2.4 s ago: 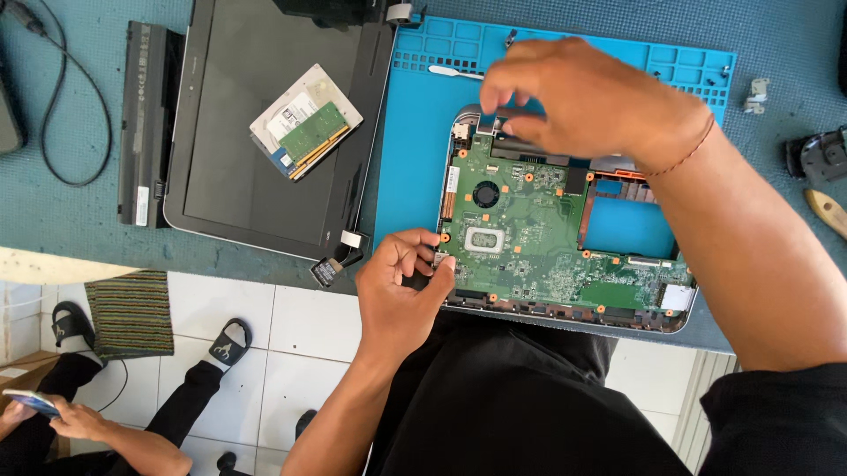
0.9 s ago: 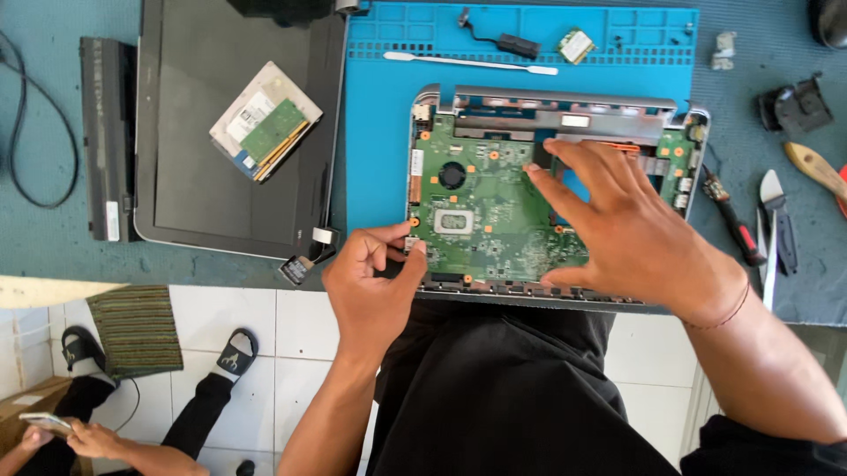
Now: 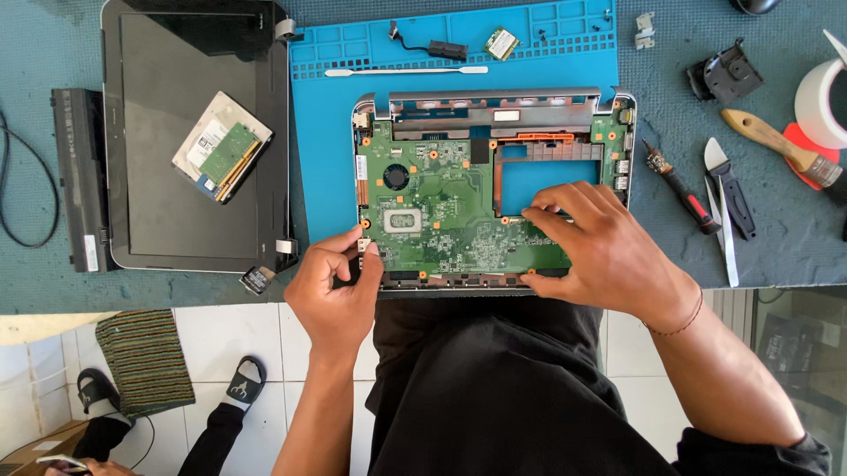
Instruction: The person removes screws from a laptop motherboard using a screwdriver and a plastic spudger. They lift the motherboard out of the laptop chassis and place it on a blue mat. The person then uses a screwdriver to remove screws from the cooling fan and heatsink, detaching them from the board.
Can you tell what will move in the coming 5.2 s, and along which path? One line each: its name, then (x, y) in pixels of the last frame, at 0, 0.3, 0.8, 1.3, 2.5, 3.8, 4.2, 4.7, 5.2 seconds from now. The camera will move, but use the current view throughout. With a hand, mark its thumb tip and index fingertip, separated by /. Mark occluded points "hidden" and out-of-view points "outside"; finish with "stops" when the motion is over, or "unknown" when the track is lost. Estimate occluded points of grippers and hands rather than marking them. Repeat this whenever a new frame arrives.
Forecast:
green laptop motherboard: (476, 209) (476, 209) (491, 210) (491, 205) (497, 208) (500, 210) (499, 209) (502, 210) (507, 215)
left hand: (369, 248)/(348, 284) (368, 250)/(350, 282) (374, 265)/(341, 296) (400, 298)/(369, 282) (360, 163)/(364, 147) (352, 133)/(370, 125) (351, 135)/(366, 133) (369, 144)/(381, 123) (392, 179)/(376, 117)
right hand: (523, 279)/(527, 216) (523, 279)/(526, 215) (541, 278)/(535, 216) (546, 276)/(540, 208) (547, 281)/(541, 214) (544, 272)/(542, 214) (542, 271)/(541, 214) (555, 276)/(546, 212) (552, 277)/(553, 212)

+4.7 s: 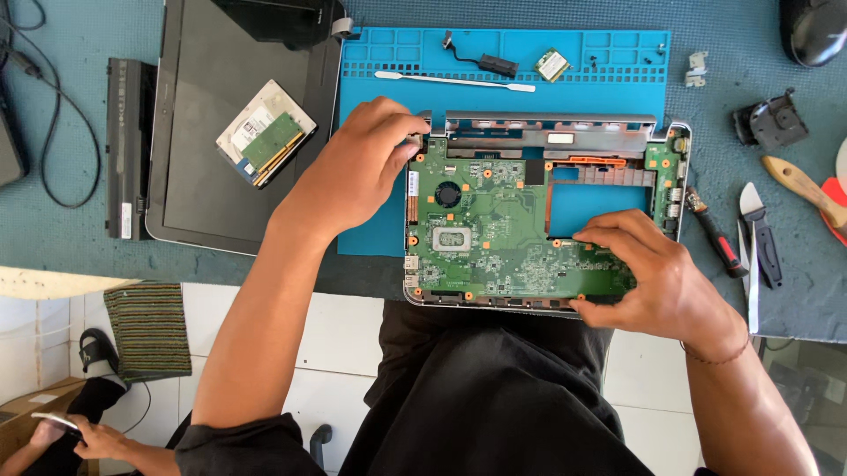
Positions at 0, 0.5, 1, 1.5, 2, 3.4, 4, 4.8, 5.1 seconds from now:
green laptop motherboard: (531, 229) (538, 235) (542, 238) (564, 244) (607, 219) (554, 201) (552, 198) (277, 83) (316, 78)
left hand: (412, 150)/(426, 130) (434, 188)/(425, 125) (435, 244)/(396, 172) (418, 231)/(385, 169) (420, 213)/(430, 174) (429, 253)/(407, 199) (428, 256)/(399, 189) (225, 229)/(167, 193) (255, 222)/(202, 183)
right hand: (577, 301)/(576, 237) (574, 302)/(583, 238) (578, 305)/(592, 244) (605, 322)/(616, 246) (698, 298)/(689, 227) (709, 155)/(719, 125) (738, 150)/(736, 122) (661, 219)/(677, 209) (698, 208)/(698, 206)

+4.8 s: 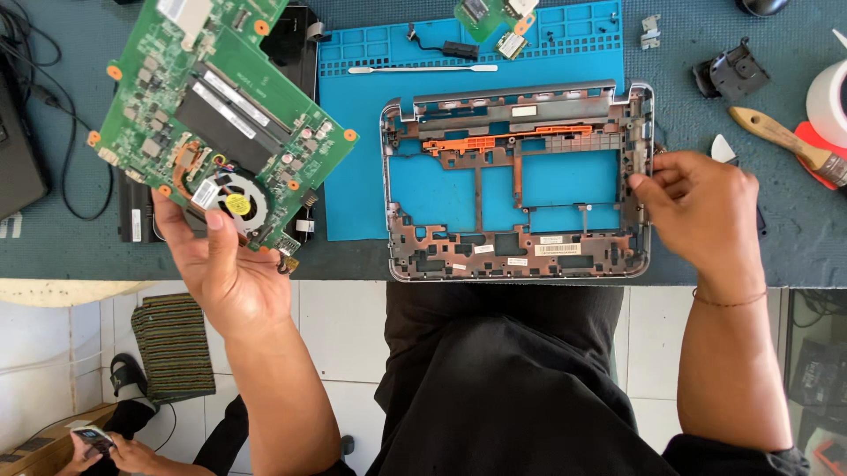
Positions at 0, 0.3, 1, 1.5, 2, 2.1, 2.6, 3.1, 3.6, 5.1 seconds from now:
green laptop motherboard: (254, 82) (288, 74) (467, 20) (648, 122) (679, 157) (682, 155) (691, 155) (597, 143) (498, 141) (501, 153)
laptop bottom chassis: (517, 185) (527, 180) (726, 166) outside outside outside outside stops
left hand: (214, 213)/(165, 190) (241, 205)/(195, 177) (404, 163)/(364, 120) (542, 206)/(518, 164) (591, 229)/(565, 189) (591, 224)/(564, 187) (586, 221)/(559, 183) (504, 220)/(471, 181) (401, 213)/(371, 175) (399, 209)/(381, 178)
right hand: (636, 182)/(651, 171) (668, 165)/(670, 164) outside outside outside outside outside (748, 198)/(784, 189) (630, 197)/(659, 180) (606, 211)/(638, 191)

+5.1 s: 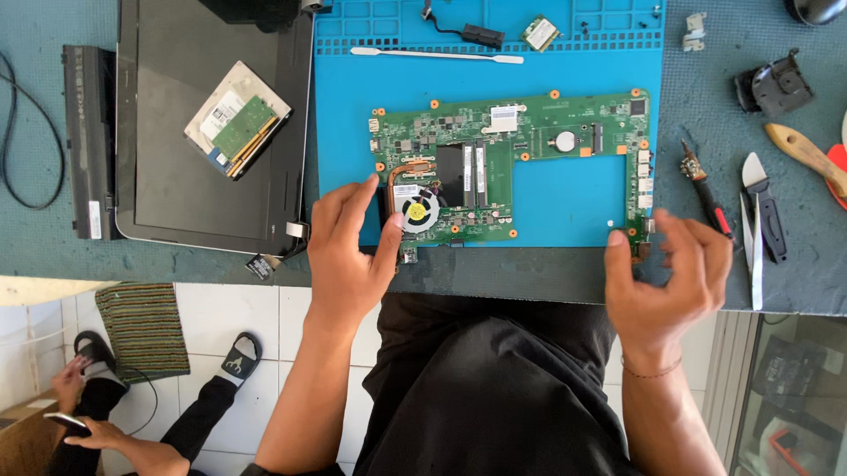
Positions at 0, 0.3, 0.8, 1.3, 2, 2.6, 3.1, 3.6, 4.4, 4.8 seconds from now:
black and red screwdriver: (707, 198) (707, 198) (707, 198) (707, 198) (638, 303) (510, 283) (531, 254) (534, 251) (542, 260) (548, 248)
left hand: (396, 217)/(376, 181) (393, 223)/(381, 198) (372, 253)/(381, 203) (400, 238)/(393, 227) (612, 307)/(626, 288) (465, 311)/(455, 289) (374, 246)/(397, 217) (381, 239)/(391, 203) (412, 203)/(414, 187) (406, 196)/(405, 177)
right hand: (620, 230)/(657, 212) (558, 242)/(564, 247) (574, 239)/(586, 252) (707, 216)/(730, 207) (655, 297)/(663, 291) (508, 290)/(531, 246) (525, 253)/(560, 221) (528, 248)/(565, 218) (537, 254)/(570, 236) (532, 226)/(542, 191)

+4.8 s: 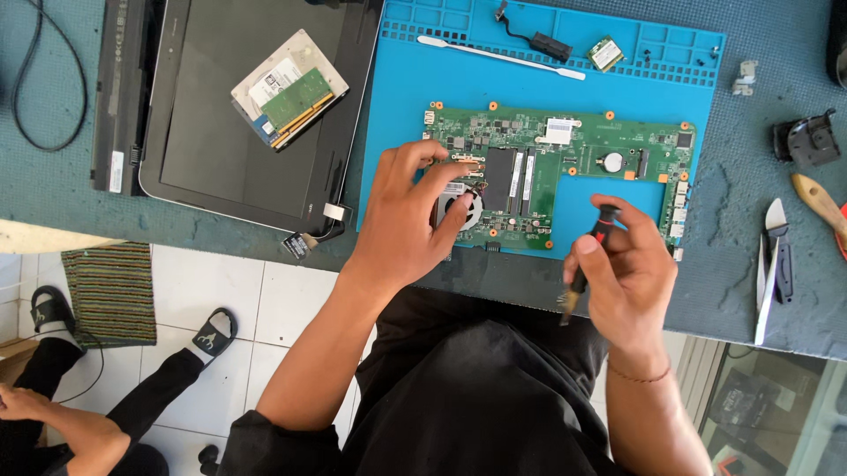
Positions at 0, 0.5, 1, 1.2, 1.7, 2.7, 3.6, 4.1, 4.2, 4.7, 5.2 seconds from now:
black and red screwdriver: (586, 262) (529, 190) (494, 184) (490, 188) (494, 183) (521, 167) (519, 173) (503, 179) (505, 175) (503, 185) (492, 191)
left hand: (465, 192)/(466, 173) (486, 213)/(478, 189) (470, 226)/(468, 179) (468, 226)/(465, 180) (472, 232)/(461, 178) (488, 215)/(472, 189) (486, 212)/(472, 190) (486, 211)/(474, 190) (488, 212)/(474, 190) (461, 231)/(456, 178) (433, 242)/(449, 171)
right hand: (584, 239)/(597, 206) (510, 202)/(516, 195) (493, 187)/(493, 182) (497, 190)/(496, 182) (494, 190)/(485, 186) (499, 189)/(491, 189) (495, 185)/(486, 187) (492, 193)/(483, 206) (491, 185)/(484, 196) (495, 192)/(483, 174) (492, 185)/(490, 185)

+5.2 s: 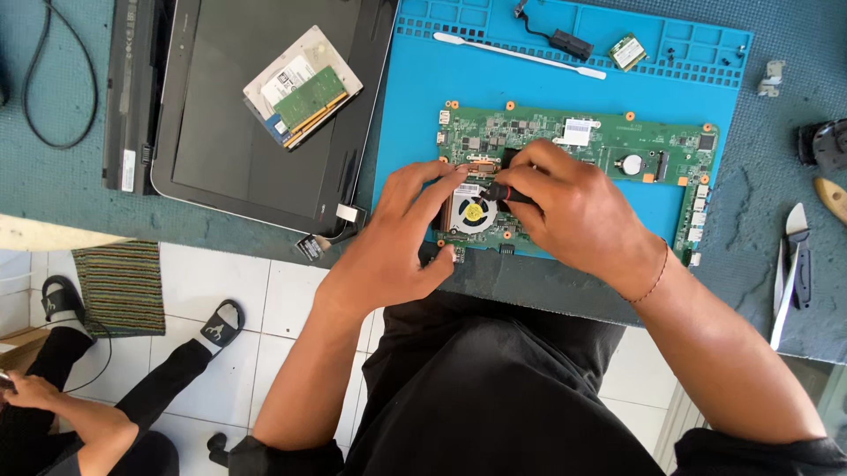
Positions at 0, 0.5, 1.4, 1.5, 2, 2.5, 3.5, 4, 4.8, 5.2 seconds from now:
black and red screwdriver: (508, 196) (551, 201) (474, 229) (463, 240) (461, 238) (467, 220) (442, 244) (443, 245) (464, 234) (464, 234)
left hand: (448, 247)/(466, 176) (465, 252)/(441, 179) (468, 247)/(440, 238) (471, 249)/(438, 241) (453, 241)/(429, 240) (427, 238)/(443, 229) (412, 231)/(436, 228) (416, 237)/(438, 231) (407, 233)/(438, 213) (408, 233)/(437, 218)
right hand: (509, 190)/(506, 189) (525, 207)/(547, 167) (443, 239)/(464, 212) (438, 247)/(459, 222) (438, 250)/(442, 231) (442, 233)/(443, 205) (454, 249)/(431, 223) (458, 232)/(461, 241) (455, 242)/(475, 223) (455, 245)/(482, 232)

